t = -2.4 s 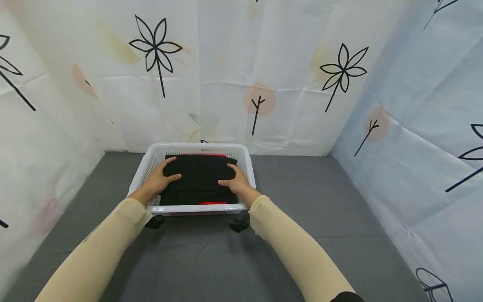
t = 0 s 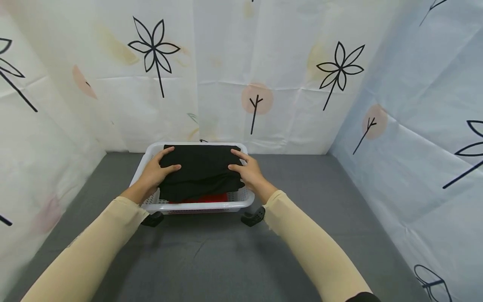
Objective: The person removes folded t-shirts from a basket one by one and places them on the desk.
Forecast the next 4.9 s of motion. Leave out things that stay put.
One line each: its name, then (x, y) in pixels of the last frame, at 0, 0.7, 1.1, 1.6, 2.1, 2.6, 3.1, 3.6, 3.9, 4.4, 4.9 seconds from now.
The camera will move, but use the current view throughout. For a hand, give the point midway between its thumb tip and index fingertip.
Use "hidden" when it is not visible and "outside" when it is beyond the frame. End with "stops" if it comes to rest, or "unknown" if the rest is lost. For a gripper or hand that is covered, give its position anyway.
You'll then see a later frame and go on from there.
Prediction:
folded black t-shirt: (202, 171) (231, 166) (253, 163) (275, 163) (292, 164) (302, 170) (303, 171) (295, 174) stops
left hand: (175, 155) (204, 152) (226, 150) (250, 151) (269, 153) (283, 161) (282, 164) (274, 167) (271, 167) (270, 168) (275, 171)
right hand: (228, 158) (258, 153) (279, 151) (302, 151) (317, 155) (327, 162) (326, 166) (316, 167) (314, 166) (312, 168) (315, 161)

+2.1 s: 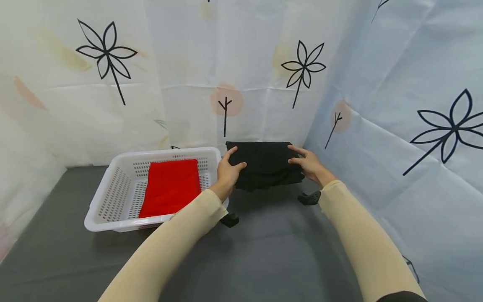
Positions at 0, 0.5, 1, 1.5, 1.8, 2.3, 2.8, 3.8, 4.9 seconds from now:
folded black t-shirt: (263, 164) (275, 169) (276, 171) (270, 174) stops
left hand: (240, 155) (255, 162) (255, 165) (248, 168) (246, 169) (245, 170) (249, 173) (210, 129) (156, 162)
right hand: (289, 153) (299, 159) (299, 164) (290, 165) (288, 165) (287, 166) (289, 160) (223, 158) (185, 187)

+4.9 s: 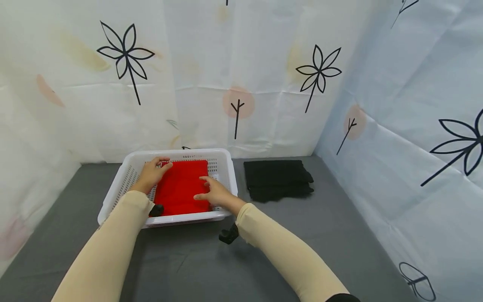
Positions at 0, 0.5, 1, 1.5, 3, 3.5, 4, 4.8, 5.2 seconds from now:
folded red t-shirt: (183, 187) (182, 187) (181, 187) (181, 188) (181, 184) (180, 180) (182, 177) (192, 186) (201, 198)
left hand: (167, 161) (170, 168) (171, 168) (172, 168) (171, 160) (168, 153) (169, 147) (176, 155) (182, 164)
right hand: (195, 188) (195, 196) (195, 197) (194, 197) (195, 188) (195, 183) (199, 174) (211, 185) (219, 198)

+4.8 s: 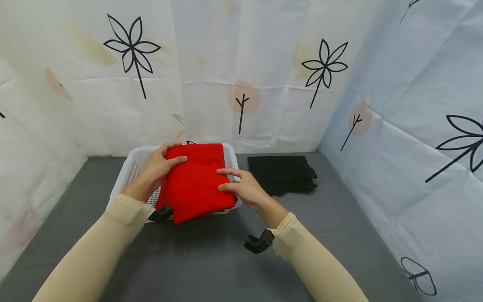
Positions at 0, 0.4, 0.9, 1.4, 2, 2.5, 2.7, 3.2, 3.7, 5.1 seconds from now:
folded red t-shirt: (198, 180) (207, 191) (220, 204) (237, 209) (267, 214) (292, 222) (300, 224) (313, 225) (327, 225) (327, 222)
left hand: (181, 149) (188, 159) (201, 169) (219, 175) (250, 186) (274, 199) (282, 202) (295, 203) (307, 205) (303, 204)
right hand: (217, 180) (224, 192) (239, 205) (256, 210) (286, 216) (311, 222) (318, 224) (334, 225) (346, 226) (345, 225)

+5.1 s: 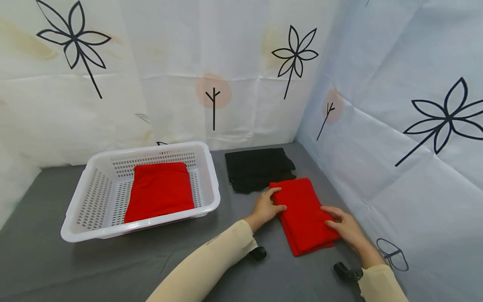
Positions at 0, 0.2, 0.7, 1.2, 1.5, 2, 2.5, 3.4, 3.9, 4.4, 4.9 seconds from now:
folded red t-shirt: (161, 191) (161, 191) (161, 191) (161, 191) (161, 191) (161, 191) (161, 191) (151, 193) stops
left hand: (282, 198) (276, 197) (254, 180) (190, 146) (156, 135) (117, 140) (129, 164) (141, 175) (146, 176) stops
right hand: (323, 214) (324, 208) (284, 188) (227, 176) (202, 174) (175, 181) (172, 189) (173, 197) stops

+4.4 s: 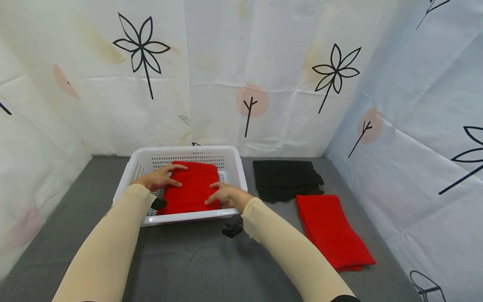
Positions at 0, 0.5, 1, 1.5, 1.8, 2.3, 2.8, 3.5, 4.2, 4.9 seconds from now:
folded red t-shirt: (191, 188) (190, 187) (192, 187) (192, 183) (194, 179) (207, 179) (224, 190) (241, 213) (261, 219) (293, 227)
left hand: (183, 176) (183, 175) (183, 173) (180, 164) (178, 157) (189, 150) (200, 158) (217, 179) (236, 187) (268, 194)
right hand: (205, 196) (203, 196) (204, 193) (205, 187) (207, 180) (224, 173) (243, 181) (262, 207) (281, 215) (312, 225)

